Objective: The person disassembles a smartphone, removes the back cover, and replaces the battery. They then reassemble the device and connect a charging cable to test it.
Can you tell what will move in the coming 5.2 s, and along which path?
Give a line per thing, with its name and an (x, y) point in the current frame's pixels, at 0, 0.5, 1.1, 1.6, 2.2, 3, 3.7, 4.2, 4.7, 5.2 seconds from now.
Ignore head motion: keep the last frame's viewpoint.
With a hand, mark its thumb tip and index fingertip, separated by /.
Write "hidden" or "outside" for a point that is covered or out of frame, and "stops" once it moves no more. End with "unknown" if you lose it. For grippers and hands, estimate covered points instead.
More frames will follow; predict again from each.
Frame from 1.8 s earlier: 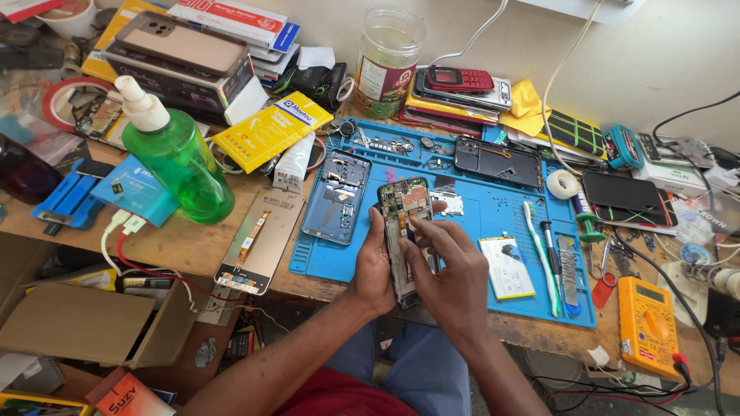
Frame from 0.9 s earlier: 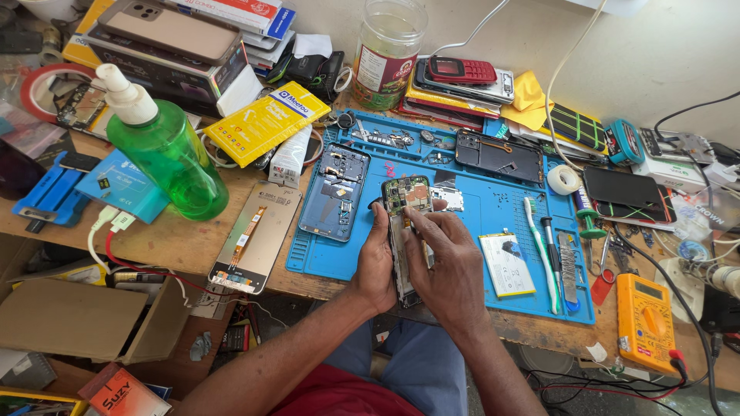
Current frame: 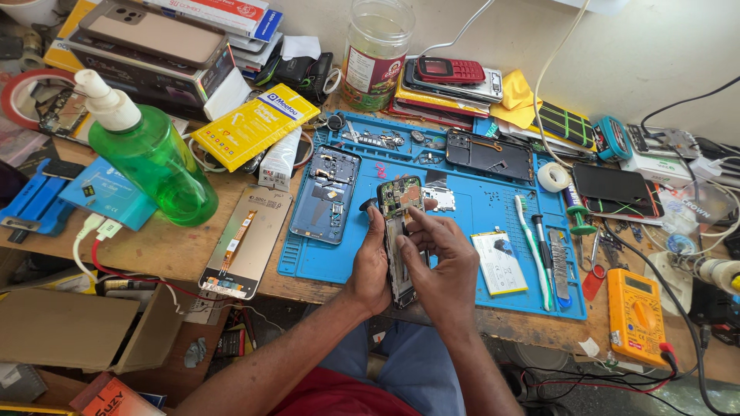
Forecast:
opened smartphone with labelled screen film: (400, 235) (401, 235) (401, 233) (403, 236) (406, 243) (409, 252) (421, 211) (425, 211) (427, 211) (437, 222)
white phone battery: (499, 262) (499, 262) (499, 262) (499, 262) (499, 262) (499, 262) (502, 259) (528, 229) (431, 223) (438, 236)
left hand: (368, 209)/(429, 207) (369, 209)/(427, 203) (371, 211)/(431, 206) (372, 210)/(427, 203) (369, 207)/(431, 205) (378, 207)/(427, 222) (420, 210)/(421, 179) (418, 197)/(423, 176) (407, 192)/(426, 185) (437, 221)/(441, 197)
right hand: (402, 239)/(410, 206) (401, 240)/(403, 212) (401, 240)/(404, 214) (402, 241)/(404, 216) (423, 237)/(415, 211) (415, 231)/(409, 214) (491, 276)/(527, 237) (530, 234)/(536, 218) (441, 231)/(450, 214) (465, 199)/(467, 188)

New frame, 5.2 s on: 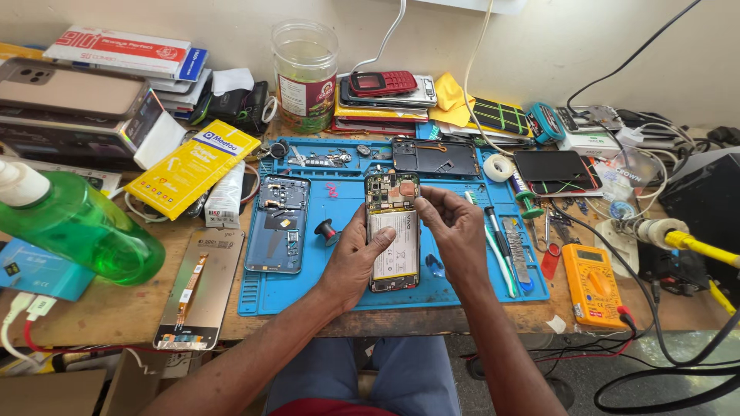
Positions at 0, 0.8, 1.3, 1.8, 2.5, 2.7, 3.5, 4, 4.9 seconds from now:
opened smartphone with labelled screen film: (393, 230) (396, 233) (400, 203) (383, 258) (390, 258) stops
left hand: (392, 230)/(393, 204) (397, 234)/(399, 206) (372, 212)/(358, 173) (377, 264)/(374, 249) (375, 262)/(376, 252) stops
right hand: (415, 203)/(417, 191) (407, 204)/(414, 191) (418, 237)/(419, 212) (413, 270)/(408, 253) (403, 252)/(403, 253) (403, 252)/(405, 254) (400, 248)/(397, 246) stops

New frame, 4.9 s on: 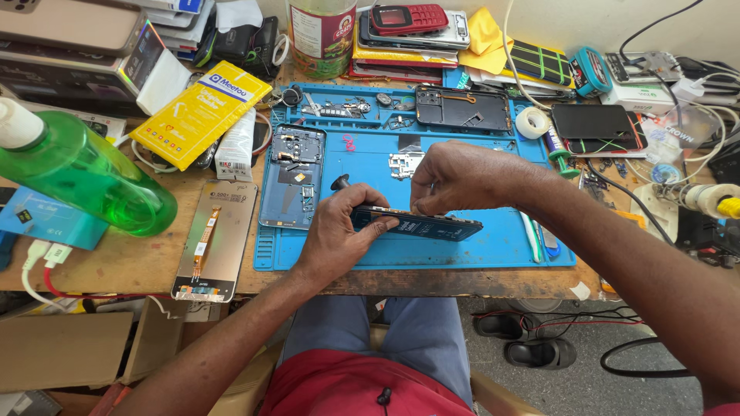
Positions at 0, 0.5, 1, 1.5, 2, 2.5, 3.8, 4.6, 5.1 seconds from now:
opened smartphone with labelled screen film: (417, 224) (418, 226) (419, 226) (419, 224) (419, 225) (415, 192) (398, 140) (452, 142) (431, 200)
left hand: (397, 223)/(387, 212) (396, 225)/(382, 218) (396, 224)/(382, 219) (397, 224)/(382, 217) (397, 223)/(381, 215) (382, 168)/(383, 141) (413, 125)/(406, 103) (428, 177)/(426, 168) (418, 208)/(408, 194)
right hand: (425, 211)/(421, 211) (424, 215)/(420, 212) (425, 215)/(421, 212) (421, 213)/(421, 211) (422, 212)/(416, 208) (431, 202)/(429, 188) (407, 164)/(413, 151) (469, 157)/(467, 145) (451, 212)/(448, 195)

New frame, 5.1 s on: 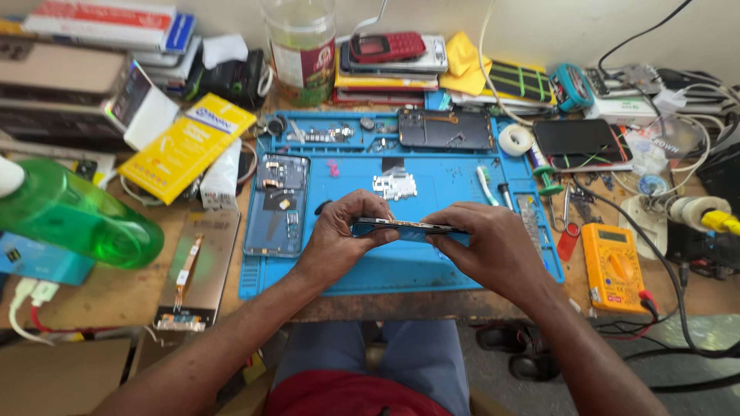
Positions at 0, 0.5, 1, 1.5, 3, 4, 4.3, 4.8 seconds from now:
opened smartphone with labelled screen film: (410, 229) (416, 249) stops
left hand: (398, 237)/(388, 224) (395, 250)/(385, 238) stops
right hand: (431, 240)/(428, 224) (425, 238)/(422, 236) stops

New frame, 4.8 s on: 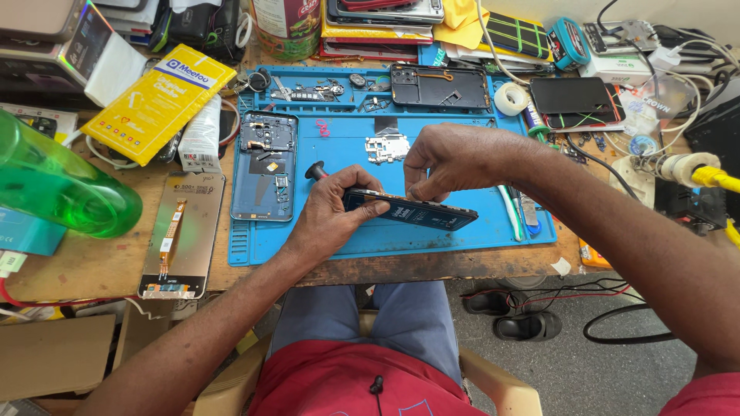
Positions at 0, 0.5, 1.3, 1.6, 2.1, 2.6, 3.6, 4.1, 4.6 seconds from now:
opened smartphone with labelled screen film: (413, 211) (413, 211) (411, 211) (412, 210) (410, 207) (421, 181) (423, 170) (424, 191) (392, 213)
white multi-plug charging cable: (134, 302) (134, 302) (134, 302) (134, 302) (134, 302) (134, 302) (109, 304) (126, 330) (152, 368)
left hand: (388, 210)/(381, 200) (388, 210)/(380, 200) (387, 209)/(380, 199) (387, 210)/(378, 199) (388, 208)/(380, 198) (311, 263)/(299, 231) (137, 335)/(124, 327) (159, 330)/(156, 327) (144, 355)/(171, 342)
right hand: (418, 201)/(421, 198) (418, 200)/(421, 199) (417, 200)/(419, 199) (418, 200)/(420, 198) (415, 213)/(414, 201) (437, 209)/(432, 198) (432, 180)/(419, 175) (415, 207)/(413, 188) (394, 239)/(414, 215)

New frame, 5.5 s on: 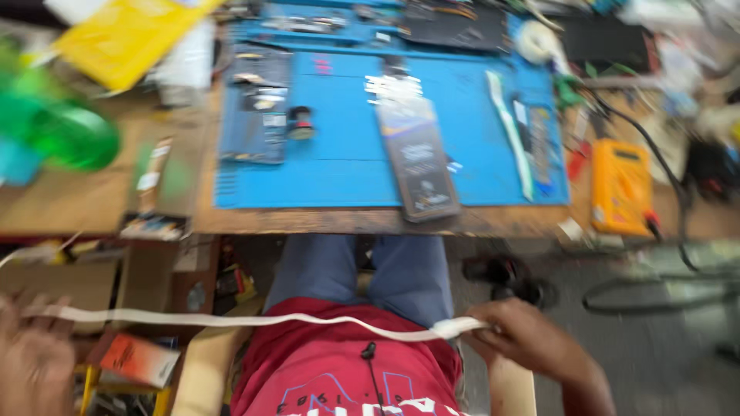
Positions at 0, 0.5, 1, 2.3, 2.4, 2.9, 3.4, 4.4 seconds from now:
opened smartphone with labelled screen film: (417, 159) (417, 159) (409, 173) (371, 158) (368, 159) (365, 161) (358, 157) (154, 211)
white multi-plug charging cable: (249, 320) (353, 282) (388, 264) (230, 312) (226, 310) (220, 365) (245, 335) (178, 375)
left hand: (21, 303)/(27, 293) (170, 295)/(178, 280) (409, 177)/(391, 148) (390, 185)/(385, 156) (389, 188)/(386, 158) (387, 195)/(374, 159) (398, 212)/(328, 140) (112, 249)/(102, 169)
right hand: (479, 340)/(475, 335) (608, 295)/(611, 281) (470, 201)/(464, 163) (439, 246)/(439, 230) (417, 262)/(416, 243) (446, 259)/(451, 241) (450, 270)/(452, 254) (279, 202)/(286, 188)

